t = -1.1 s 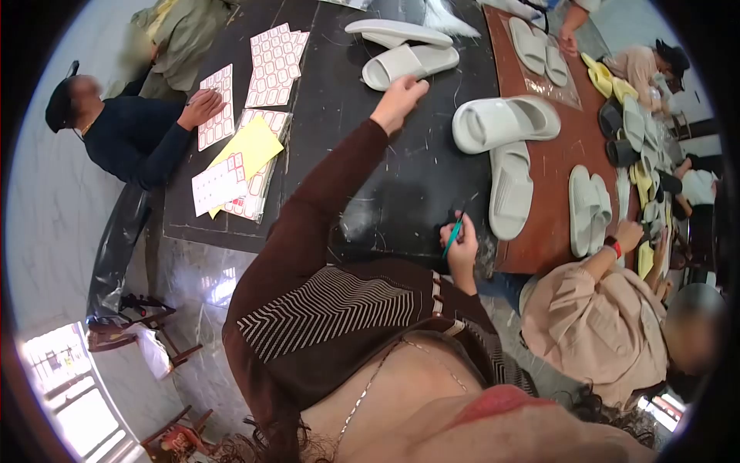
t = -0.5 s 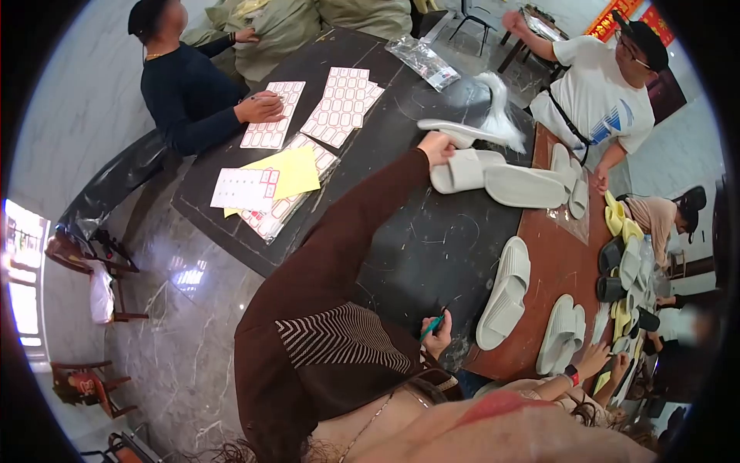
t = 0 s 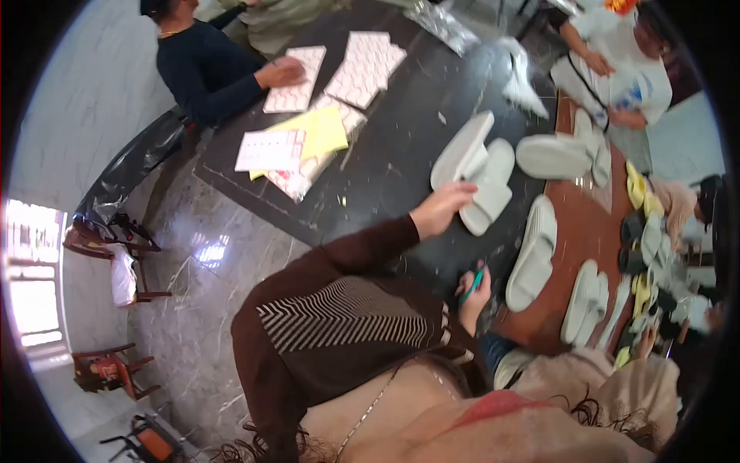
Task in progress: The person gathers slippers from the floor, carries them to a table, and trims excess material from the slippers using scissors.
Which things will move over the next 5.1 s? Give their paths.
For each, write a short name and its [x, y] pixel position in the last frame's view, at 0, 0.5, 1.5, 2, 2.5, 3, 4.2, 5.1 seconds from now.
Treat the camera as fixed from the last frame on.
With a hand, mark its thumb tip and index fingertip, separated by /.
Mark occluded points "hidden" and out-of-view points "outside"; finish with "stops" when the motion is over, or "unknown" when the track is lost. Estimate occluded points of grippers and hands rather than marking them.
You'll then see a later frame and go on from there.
teal-handled scissors: [473, 285] [451, 265] [474, 258] [473, 245] [517, 268] [498, 260] [469, 282] [391, 218]
light grey slide slipper: [462, 150] [466, 188] [479, 176] [452, 157] [398, 174] [404, 203] [537, 201] [527, 245]
light grey slide slipper: [488, 188] [478, 208] [478, 208] [478, 199] [497, 208] [454, 239] [566, 158] [565, 194]
left hand: [468, 196]/[475, 190] [447, 210]/[453, 204] [430, 186]/[436, 160] [421, 160]/[423, 141] [369, 147]/[377, 143] [398, 148]/[407, 150] [462, 143]/[467, 135] [393, 217]/[395, 219]
right hand: [469, 273]/[481, 263] [445, 270]/[441, 256] [468, 250]/[484, 246] [466, 244]/[484, 240] [513, 271]/[531, 258] [495, 267]/[504, 243] [467, 283]/[479, 270] [392, 253]/[401, 230]

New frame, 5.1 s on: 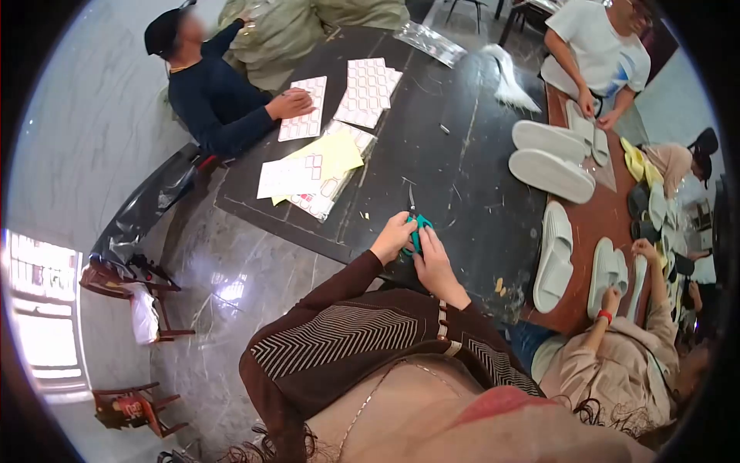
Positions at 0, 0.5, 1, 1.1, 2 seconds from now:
teal-handled scissors: [414, 222] [368, 192] [374, 165] [378, 163] [392, 149]
light grey slide slipper: [566, 173] [569, 191] stops
left hand: [416, 222]/[418, 224] [371, 182]/[371, 179] [374, 173]/[369, 168] [379, 170]/[374, 166] [400, 162]/[392, 144]
right hand: [419, 253]/[425, 231] [467, 272]/[468, 264] [474, 281]/[471, 275] stops

